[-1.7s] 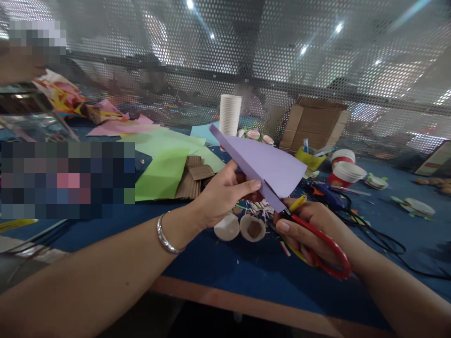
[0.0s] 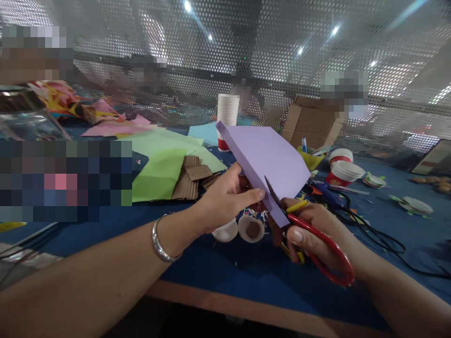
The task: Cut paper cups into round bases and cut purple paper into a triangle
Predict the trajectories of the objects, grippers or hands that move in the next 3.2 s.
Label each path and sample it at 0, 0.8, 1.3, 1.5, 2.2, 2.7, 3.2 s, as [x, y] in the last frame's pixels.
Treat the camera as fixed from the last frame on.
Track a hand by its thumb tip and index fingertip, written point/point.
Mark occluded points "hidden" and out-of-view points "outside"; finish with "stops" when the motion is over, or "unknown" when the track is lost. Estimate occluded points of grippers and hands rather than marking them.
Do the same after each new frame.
left hand: [273, 191]/[263, 174] [271, 193]/[264, 173] [259, 171]/[255, 169] [258, 171]/[257, 171] [258, 172]/[257, 172] [259, 173]/[256, 174] [260, 173]/[256, 176]
right hand: [285, 232]/[283, 249] [269, 220]/[293, 237] [268, 218]/[294, 239] [268, 217]/[295, 240] [266, 220]/[291, 236] stops

